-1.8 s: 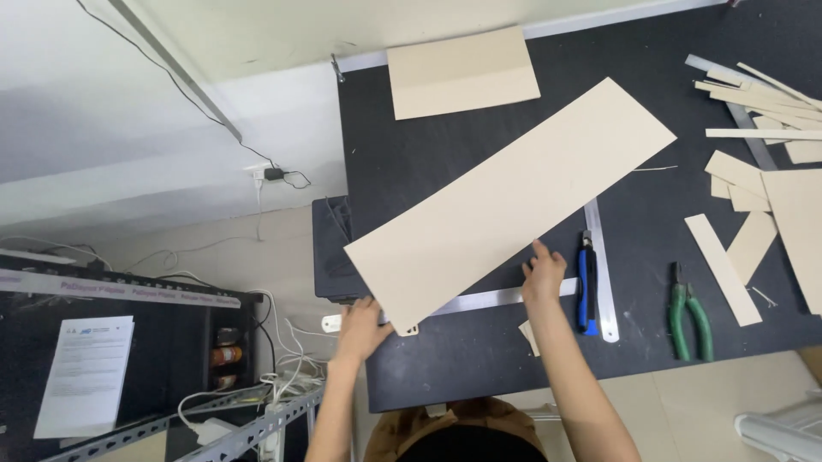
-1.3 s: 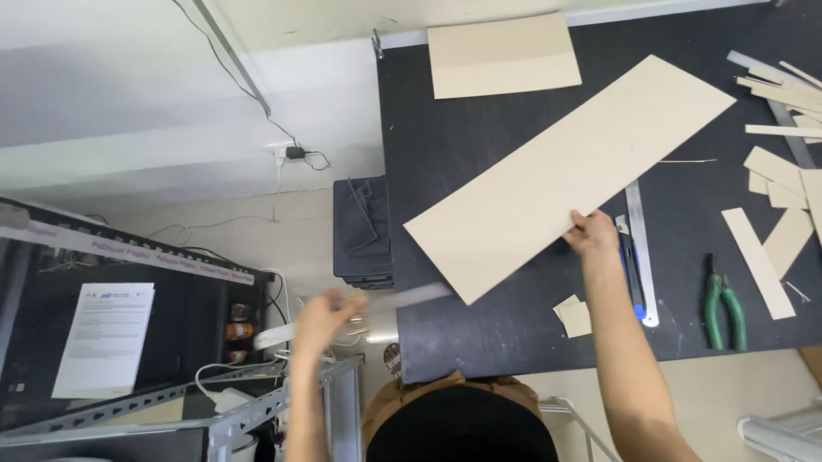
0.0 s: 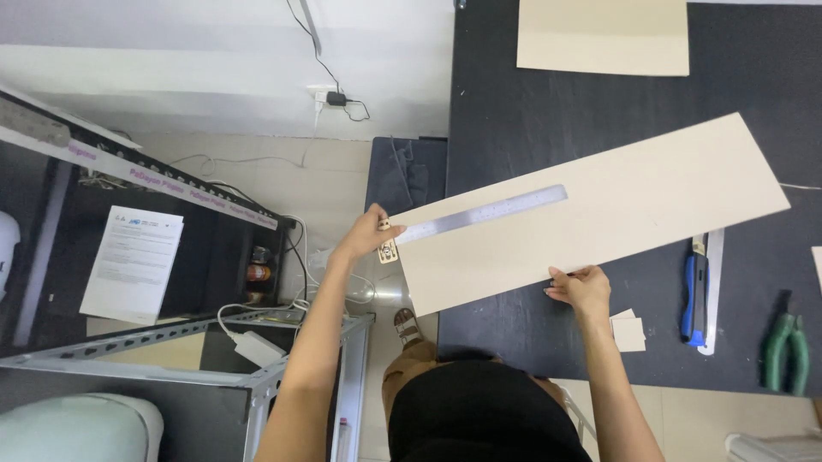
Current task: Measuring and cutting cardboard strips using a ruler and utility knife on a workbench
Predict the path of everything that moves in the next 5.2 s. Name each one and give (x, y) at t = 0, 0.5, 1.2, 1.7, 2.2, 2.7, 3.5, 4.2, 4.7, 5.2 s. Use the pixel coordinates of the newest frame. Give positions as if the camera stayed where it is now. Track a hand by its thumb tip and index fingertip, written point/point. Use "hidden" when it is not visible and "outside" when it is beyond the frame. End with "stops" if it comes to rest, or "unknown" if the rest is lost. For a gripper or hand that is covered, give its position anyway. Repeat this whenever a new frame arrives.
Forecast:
long beige cardboard strip: (584, 212) (580, 218) (576, 208) (577, 205) (580, 217) (586, 214) (587, 217) (587, 217) (709, 209) (673, 221)
long steel ruler with brass stop: (430, 228) (436, 222) (431, 195) (433, 192) (436, 195) (443, 231) (447, 257) (447, 265) (467, 261) (417, 215)
blue utility knife: (695, 290) (695, 290) (750, 280) (589, 193) (610, 218) (627, 207) (600, 273) (640, 299) (800, 228) (705, 203)
left hand: (404, 228)/(387, 220) (421, 226)/(416, 216) (429, 192)/(425, 188) (434, 192)/(427, 189) (433, 192)/(426, 185) (445, 225)/(401, 177) (445, 254)/(408, 223) (461, 262)/(429, 236) (449, 263)/(438, 252) (396, 240)/(396, 245)
right hand: (552, 268)/(572, 273) (552, 269)/(569, 271) (723, 277)/(732, 283) (597, 212)/(589, 182) (609, 218)/(613, 194) (617, 210)/(647, 192) (599, 302)/(602, 266) (606, 292)/(621, 290) (757, 224)/(785, 221) unknown

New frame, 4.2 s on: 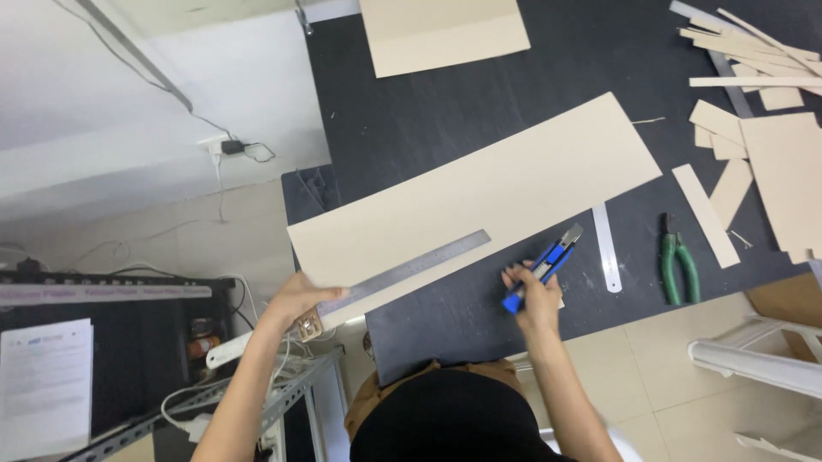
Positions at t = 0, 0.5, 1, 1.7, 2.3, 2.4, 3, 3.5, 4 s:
long beige cardboard strip: (475, 208) (567, 172) (542, 192) (511, 216) (484, 213) (484, 212) (479, 221) stops
long steel ruler with brass stop: (352, 295) (373, 285) (315, 253) (288, 242) (333, 228) (332, 226) (327, 230) (328, 230) (350, 289)
blue utility knife: (543, 268) (646, 168) (565, 167) (465, 167) (487, 193) (488, 191) (453, 202) (476, 229) (503, 224)
left hand: (360, 290)/(330, 271) (353, 292)/(343, 283) (300, 284)/(302, 288) (269, 281)/(265, 276) (303, 240)/(291, 202) (304, 240)/(296, 205) (313, 233)/(309, 227) (312, 233)/(305, 215) (335, 290)/(284, 239)
right hand: (513, 272)/(526, 265) (611, 175)/(632, 165) unknown

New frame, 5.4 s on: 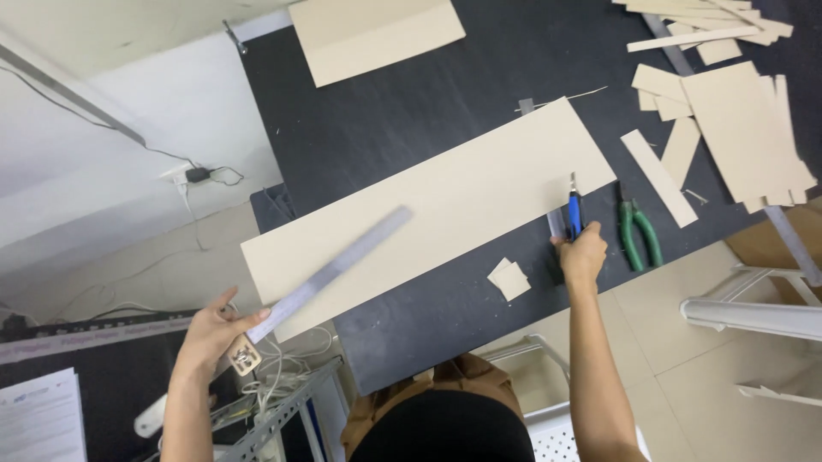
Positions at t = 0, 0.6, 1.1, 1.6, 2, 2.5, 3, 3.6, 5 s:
long steel ruler with brass stop: (275, 317) (573, 189) (670, 157) stops
blue utility knife: (575, 216) (788, 303) (657, 316) (474, 253) (472, 261) (469, 262) (470, 262) (478, 268) (479, 268)
plain steel ruler: (555, 221) (757, 232) (648, 235) (433, 218) (430, 217) (428, 212) (426, 211) (431, 209) (434, 210)
left hand: (271, 315)/(239, 290) (569, 207)/(573, 201) (593, 194)/(610, 169) (445, 230)/(433, 198) (445, 256)/(425, 196) (446, 253)/(417, 190) (445, 252)/(416, 191) (451, 252)/(421, 189) (452, 252)/(421, 189)
right hand: (553, 241)/(582, 236) (743, 293)/(758, 295) (623, 316)/(634, 306) (465, 264)/(470, 257) (484, 285)/(478, 252) (476, 285)/(475, 250) (493, 294)/(474, 254) stops

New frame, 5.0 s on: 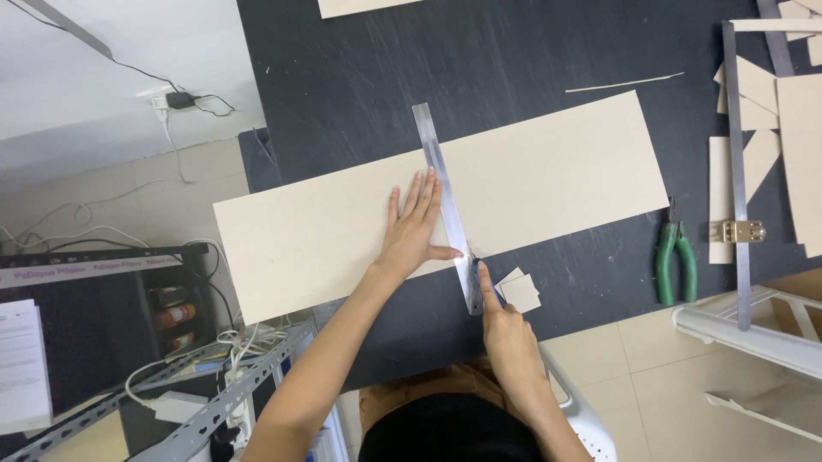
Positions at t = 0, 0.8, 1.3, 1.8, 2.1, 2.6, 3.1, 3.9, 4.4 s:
blue utility knife: (489, 287) (485, 287) (450, 179) (493, 301) (458, 177) (468, 224) (448, 167) (489, 281) (450, 286)
plain steel ruler: (448, 210) (448, 211) (448, 211) (448, 211) (448, 212) (450, 218) (447, 215) (436, 222) (393, 224)
left hand: (460, 258)/(437, 181) (458, 259)/(437, 182) (456, 259)/(439, 188) (457, 259)/(439, 187) (454, 260)/(439, 188) (454, 254)/(439, 187) (455, 260)/(436, 190) (442, 265)/(426, 193) (403, 275)/(380, 195)
right hand: (499, 319)/(484, 267) (487, 313)/(479, 265) (461, 204)/(451, 170) (492, 328)/(478, 277) (470, 212)/(463, 170) (466, 259)/(457, 209) (456, 189)/(451, 153) (493, 317)/(488, 272) (455, 321)/(452, 280)

